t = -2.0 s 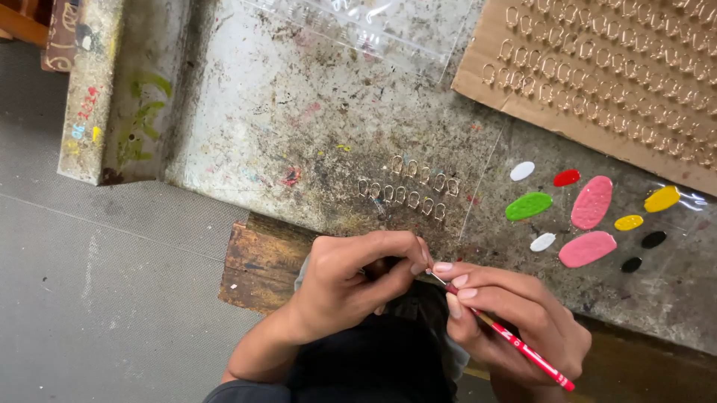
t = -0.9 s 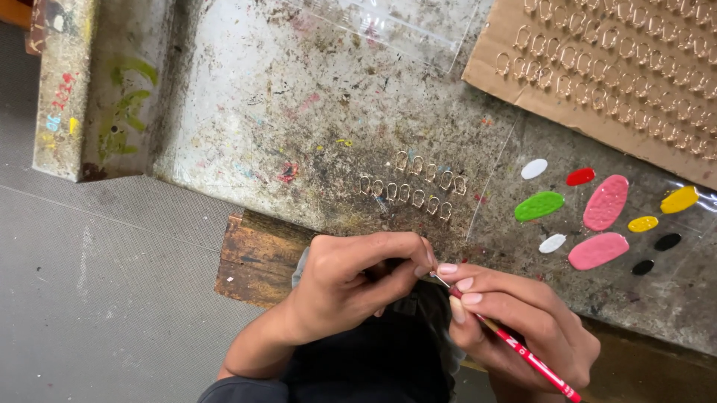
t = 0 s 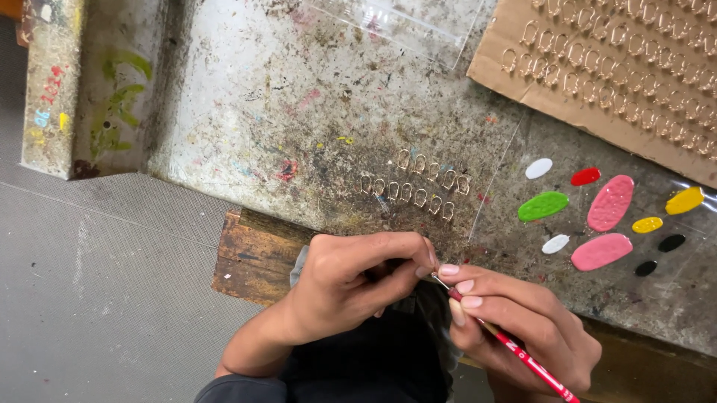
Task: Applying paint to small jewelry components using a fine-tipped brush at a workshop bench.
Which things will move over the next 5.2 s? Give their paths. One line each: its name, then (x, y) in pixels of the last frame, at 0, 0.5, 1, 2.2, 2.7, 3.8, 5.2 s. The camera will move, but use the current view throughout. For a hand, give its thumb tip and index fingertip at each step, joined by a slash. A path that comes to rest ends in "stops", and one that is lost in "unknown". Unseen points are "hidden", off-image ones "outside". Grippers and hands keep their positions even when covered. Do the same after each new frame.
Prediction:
red fine-tipped paintbrush: (510, 344) (509, 345) outside outside outside (527, 349) (511, 341)
right hand: (455, 305)/(469, 304) (453, 313)/(470, 307) (698, 288)/outside (707, 274)/(711, 286) (700, 273)/(708, 284) (467, 298)/(476, 305) (455, 302)/(466, 301)

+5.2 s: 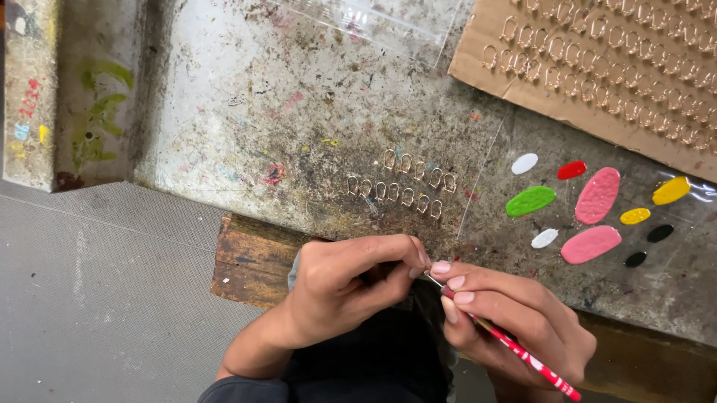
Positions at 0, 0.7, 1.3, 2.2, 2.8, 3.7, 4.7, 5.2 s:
red fine-tipped paintbrush: (504, 338) (505, 339) (504, 337) (604, 391) outside outside outside (519, 340)
small gold earring: (426, 272) (425, 272) (425, 272) (425, 270) (402, 271) (427, 279) (426, 273) (428, 270)
left hand: (412, 264)/(417, 259) (411, 264)/(416, 259) (410, 265)/(415, 259) (411, 258)/(411, 267) (403, 266)/(389, 278) (421, 273)/(415, 279) (418, 274)/(400, 274) (418, 272)/(404, 267)
right hand: (448, 300)/(459, 300) (448, 300)/(461, 301) (445, 300)/(460, 299) (577, 352)/(602, 363) outside (681, 274)/(699, 286) (646, 213)/(672, 222) (466, 295)/(477, 303)

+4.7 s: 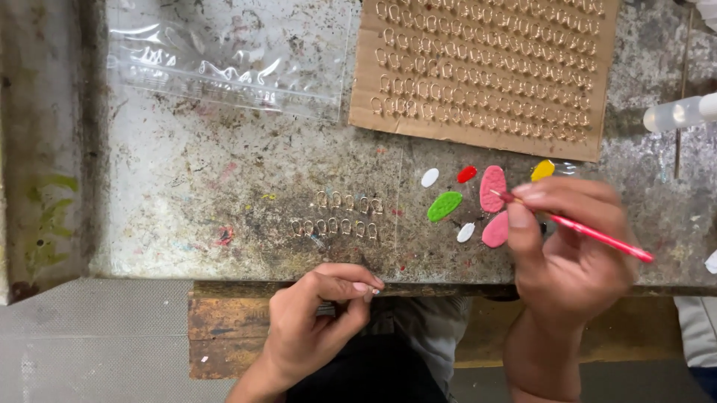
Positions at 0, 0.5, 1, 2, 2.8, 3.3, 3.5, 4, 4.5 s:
red fine-tipped paintbrush: (572, 225) (457, 326) (448, 322) (444, 323) (443, 323) (442, 323) (442, 323) (444, 322) (448, 330)
left hand: (370, 294)/(353, 298) (369, 292)/(354, 291) (369, 292)/(357, 288) (367, 292)/(356, 288) (365, 293)/(353, 289) (364, 293)/(351, 290) (365, 293)/(353, 289) (365, 293)/(353, 288) (358, 294)/(357, 284)
right hand: (517, 200)/(533, 202) (410, 300)/(419, 304) (403, 309)/(409, 304) (397, 305)/(405, 303) (398, 308)/(404, 305) (398, 313)/(406, 305) (398, 310)/(405, 305) (400, 311)/(410, 304) (404, 311)/(416, 311)

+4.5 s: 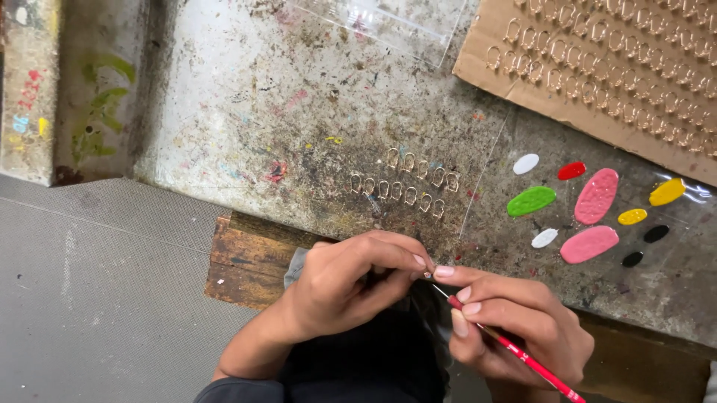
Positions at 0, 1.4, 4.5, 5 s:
red fine-tipped paintbrush: (507, 344) outside (674, 364) (687, 397)
small gold earring: (427, 274) (434, 305) hidden hidden
left hand: (412, 274)/(414, 263) (419, 293)/(425, 304) unknown
right hand: (458, 307)/(473, 311) outside (673, 339)/(678, 350) (679, 353)/(684, 361)

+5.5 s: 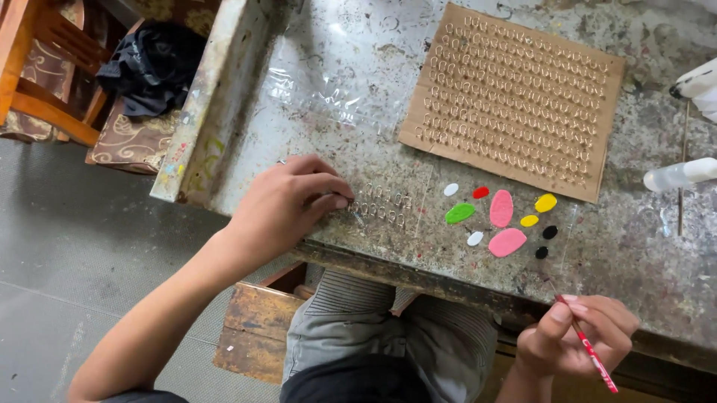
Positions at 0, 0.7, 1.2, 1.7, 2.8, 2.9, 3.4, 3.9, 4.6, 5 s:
red fine-tipped paintbrush: (584, 339) (625, 368) outside outside (548, 261) (584, 258) (603, 277) (599, 277) (481, 302) (456, 295)
small gold earring: (353, 207) (345, 229) (344, 277) (369, 278) (400, 269) (399, 268) (399, 268) (394, 274) (399, 266) (401, 265)
left hand: (344, 200)/(350, 197) (334, 224)/(344, 224) (348, 265)/(353, 266) (372, 269)/(371, 272) (395, 262)/(394, 263) (394, 259)/(395, 259) (393, 259)/(392, 263) (393, 265)/(391, 261) (391, 255)/(389, 255) (388, 254)/(389, 252)
right hand: (571, 305)/(581, 317) (614, 335)/(624, 343) outside outside (517, 242)/(527, 246) (547, 236)/(557, 242) (574, 254)/(579, 262) (569, 255)/(576, 263) (443, 286)/(452, 288) (419, 277)/(431, 274)

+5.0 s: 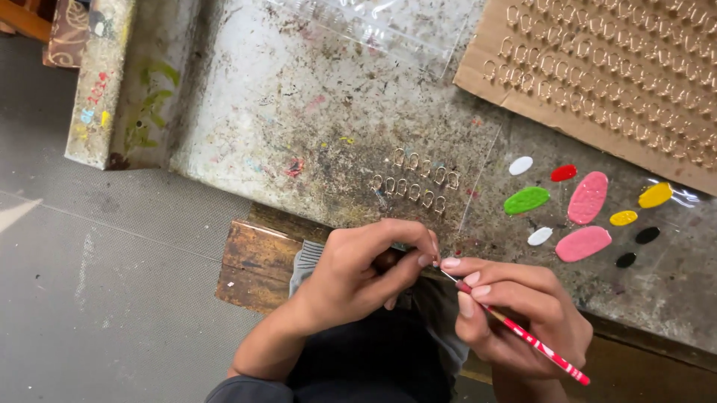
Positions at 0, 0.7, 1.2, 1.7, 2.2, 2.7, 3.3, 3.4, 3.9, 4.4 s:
red fine-tipped paintbrush: (516, 329) (506, 321) (504, 321) (503, 321) (502, 321) (502, 320) (521, 338) (532, 348) outside outside
right hand: (464, 292)/(482, 292) (460, 288)/(472, 286) (458, 287)/(471, 285) (458, 287)/(472, 286) (456, 290)/(471, 287) (459, 289)/(472, 287) (477, 307)/(495, 303) (495, 311)/(516, 320) (673, 274)/(678, 287) (662, 305)/(685, 318)

